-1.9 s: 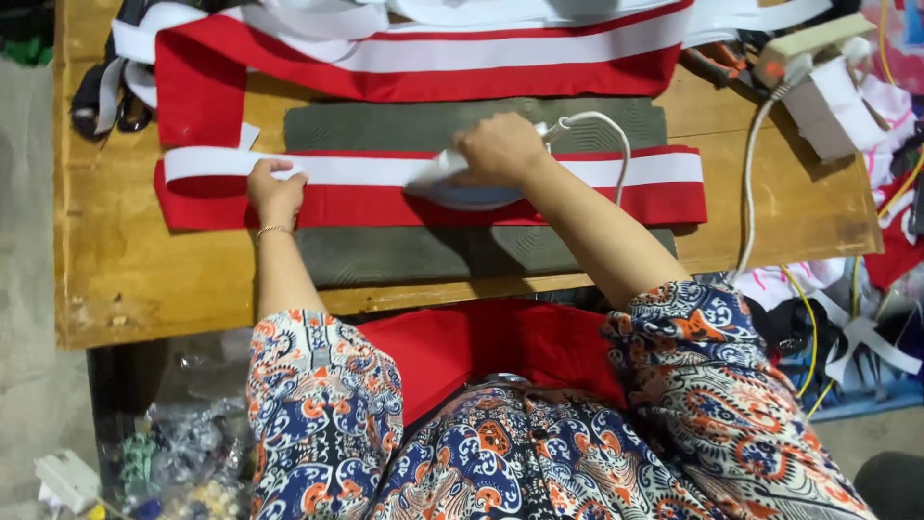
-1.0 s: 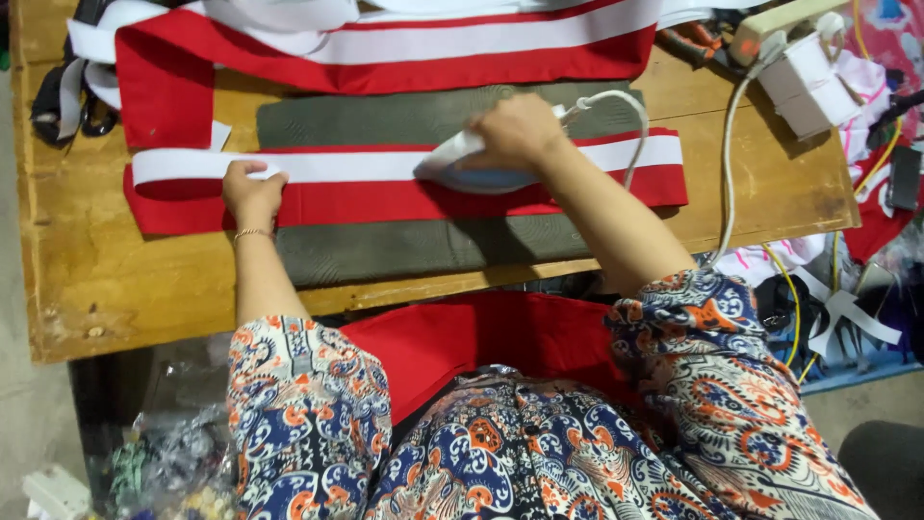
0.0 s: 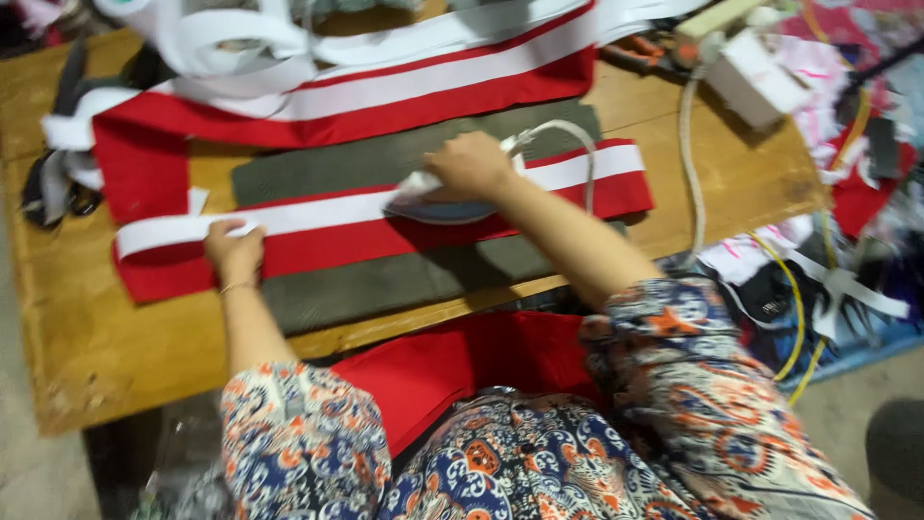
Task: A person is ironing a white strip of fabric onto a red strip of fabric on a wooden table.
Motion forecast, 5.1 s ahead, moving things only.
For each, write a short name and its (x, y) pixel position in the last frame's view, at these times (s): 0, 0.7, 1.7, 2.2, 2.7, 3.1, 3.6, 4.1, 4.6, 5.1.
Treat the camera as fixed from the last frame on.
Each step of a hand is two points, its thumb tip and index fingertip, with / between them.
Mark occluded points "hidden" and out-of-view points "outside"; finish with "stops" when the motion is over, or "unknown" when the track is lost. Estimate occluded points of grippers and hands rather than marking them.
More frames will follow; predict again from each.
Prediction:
white and blue electric iron: (450, 192) (384, 203) (478, 193) (468, 208) (468, 213) (489, 204) (476, 212) (480, 203) (422, 201) (542, 194)
white fabric strip: (378, 205) (374, 202) (387, 214) (398, 212) stops
left hand: (259, 226)/(243, 220) (263, 226)/(247, 218) (373, 216)/(364, 214) (348, 236)/(306, 222) (350, 245)/(320, 223) (352, 250)/(315, 223) (351, 248)/(316, 222) (349, 248)/(314, 223) (338, 247)/(316, 222) (339, 245)/(313, 223)
right hand: (425, 198)/(443, 169) (355, 208)/(376, 179) (450, 193)/(477, 168) (440, 216)/(462, 182) (441, 224)/(460, 191) (462, 212)/(484, 180) (448, 221)/(471, 190) (455, 214)/(477, 180) (386, 207)/(408, 182) (517, 200)/(546, 170)

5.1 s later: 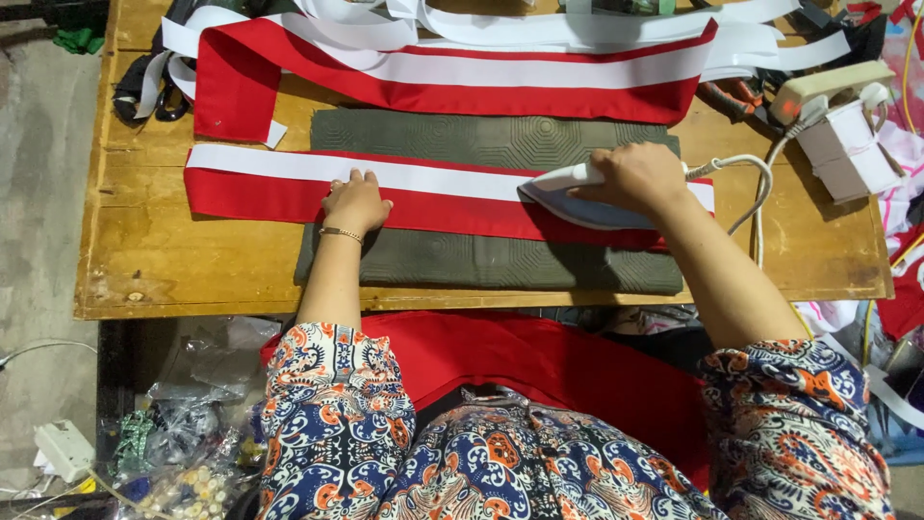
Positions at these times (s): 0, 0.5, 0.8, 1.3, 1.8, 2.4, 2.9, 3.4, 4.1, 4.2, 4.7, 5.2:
white and blue electric iron: (595, 195) (559, 181) (559, 181) (559, 181) (536, 186) (491, 199) (557, 205) (447, 193) (432, 194) (419, 179) (408, 186) (587, 195)
white fabric strip: (453, 182) (453, 182) (453, 182) (453, 182) (453, 182) (431, 188) (460, 194) (465, 197) (462, 196) (463, 193) (463, 196) (469, 187)
left hand: (387, 202)/(367, 177) (387, 203)/(366, 178) (394, 201)/(373, 175) (396, 201)/(375, 176) (390, 205)/(373, 179) (321, 168)/(298, 171) (332, 183)/(321, 180) (331, 185)/(322, 181) (328, 184)/(318, 184) (325, 186)/(320, 183) (324, 187)/(320, 181) (372, 180)/(340, 157)
right hand: (570, 194)/(604, 174) (468, 250)/(470, 241) outside/(554, 519) (486, 380)/(485, 344) (518, 182)/(534, 156) (473, 198)/(483, 167) (539, 203)/(564, 178) (428, 194)/(445, 169) (412, 197)/(426, 171) (396, 186)/(411, 159) (381, 185)/(397, 160) (570, 193)/(592, 168)

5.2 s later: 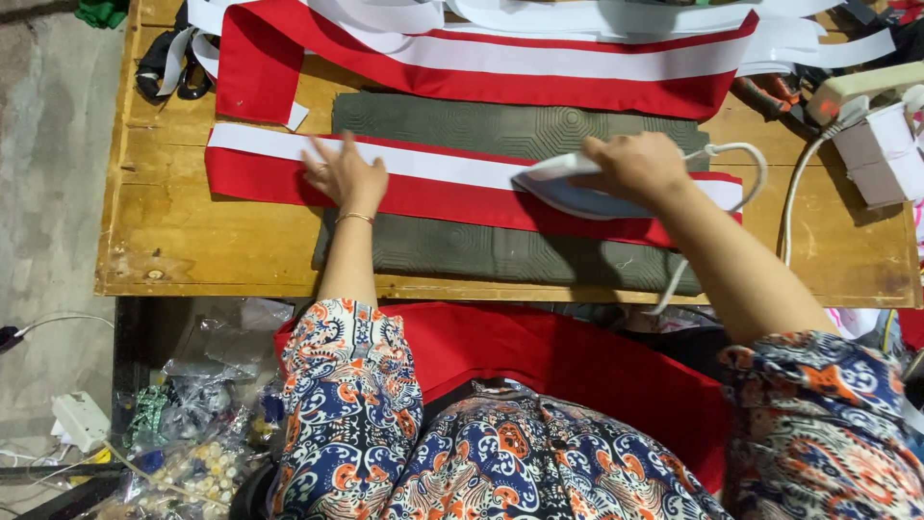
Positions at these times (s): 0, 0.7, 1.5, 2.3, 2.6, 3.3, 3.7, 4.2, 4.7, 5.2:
white and blue electric iron: (589, 185) (442, 168) (540, 188) (571, 178) (588, 174) (483, 175) (586, 185) (453, 177) (513, 180) (529, 182)
white fabric strip: (476, 173) (476, 173) (476, 173) (476, 173) (476, 173) (476, 173) (476, 173) (476, 173) (460, 172) (450, 170)
left hand: (376, 163)/(345, 139) (348, 178)/(353, 161) (351, 174)/(351, 163) (371, 173)/(362, 148) (382, 175)/(371, 148) (363, 176)/(343, 155) (357, 171)/(340, 149) (355, 163)/(346, 145) (318, 137)/(305, 137) (324, 130)/(312, 139)
right hand: (573, 182)/(596, 158) (415, 167)/(430, 140) (519, 184)/(540, 163) (540, 181)/(562, 155) (563, 175)/(591, 153) (456, 176)/(485, 150) (566, 179)/(607, 162) (424, 172)/(456, 151) (489, 178)/(519, 156) (504, 180)/(540, 160)

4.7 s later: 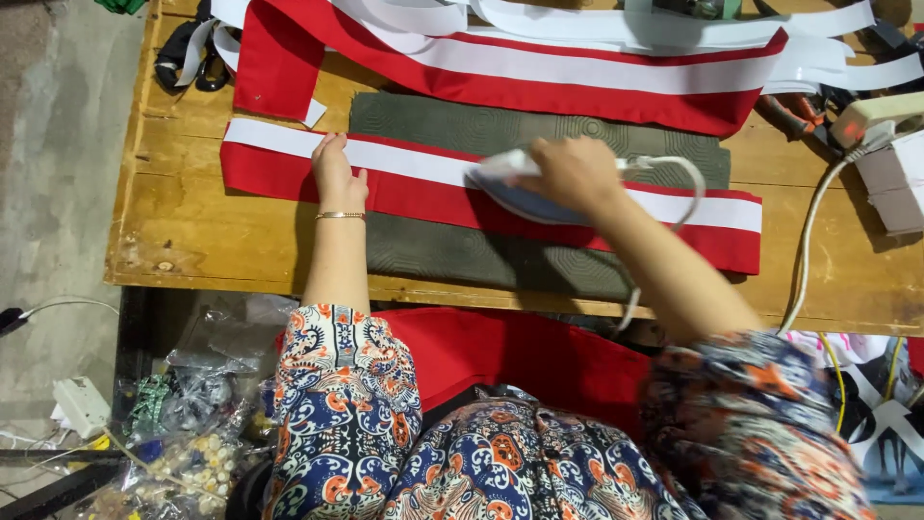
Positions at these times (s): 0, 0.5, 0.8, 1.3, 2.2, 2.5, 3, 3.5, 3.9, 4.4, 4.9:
white and blue electric iron: (540, 186) (555, 189) (472, 180) (633, 203) (797, 119) (851, 119) (834, 138) stops
red fabric strip: (485, 209) (485, 209) (485, 209) (485, 209) (485, 209) (485, 209) (485, 209) (485, 209) (491, 206) (553, 213) (606, 220)
white fabric strip: (484, 175) (474, 172) (486, 176) (482, 175) (506, 172) (506, 172) (506, 172) (506, 172) (502, 176) (565, 184) (620, 191)
left hand: (344, 132)/(330, 132) (350, 126)/(337, 134) (350, 132)/(342, 135) (348, 128)/(313, 147) (466, 170)/(451, 144) (466, 170)/(449, 138) (448, 165)/(443, 140) (449, 162)/(445, 154) (446, 162)/(445, 140) (494, 174)/(482, 139) (470, 159)/(453, 134)
right hand: (514, 183)/(545, 162) (529, 186)/(565, 167) (438, 175)/(468, 158) (605, 193)/(644, 180) (832, 129)/(838, 89) (844, 151)/(869, 135) (814, 172)/(843, 166) (603, 188)/(605, 168) (570, 193)/(581, 171) (680, 189)/(677, 186) (705, 189)/(703, 178)

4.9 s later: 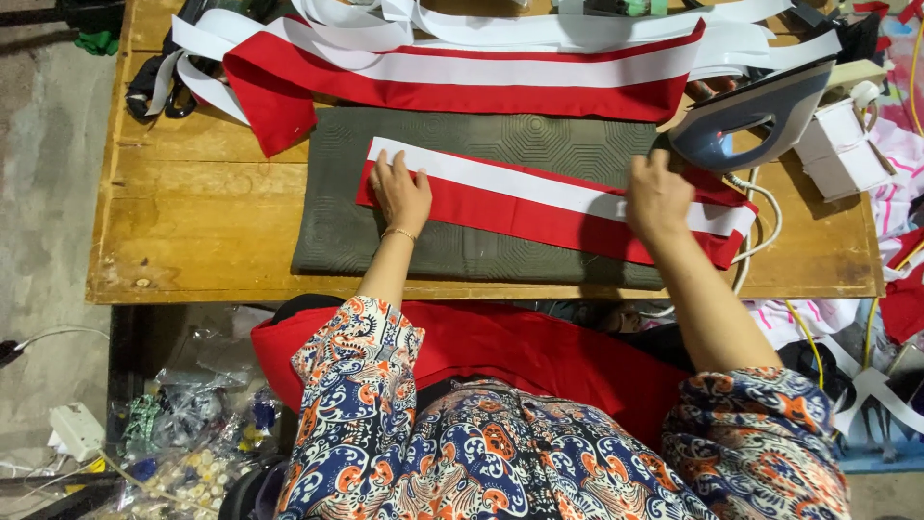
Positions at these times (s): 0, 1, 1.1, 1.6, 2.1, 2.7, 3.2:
left hand: (422, 175)/(403, 153) (384, 158)/(377, 157) (382, 161)/(375, 160) (383, 162)/(364, 159) (385, 163)/(367, 158) (386, 162)/(368, 159) (384, 151)/(378, 152)
right hand: (644, 186)/(642, 176) (550, 198)/(550, 201) (550, 198)/(550, 201) (553, 200)/(551, 203) (500, 216)/(523, 182) (528, 226)/(564, 185) (529, 229)/(566, 186)

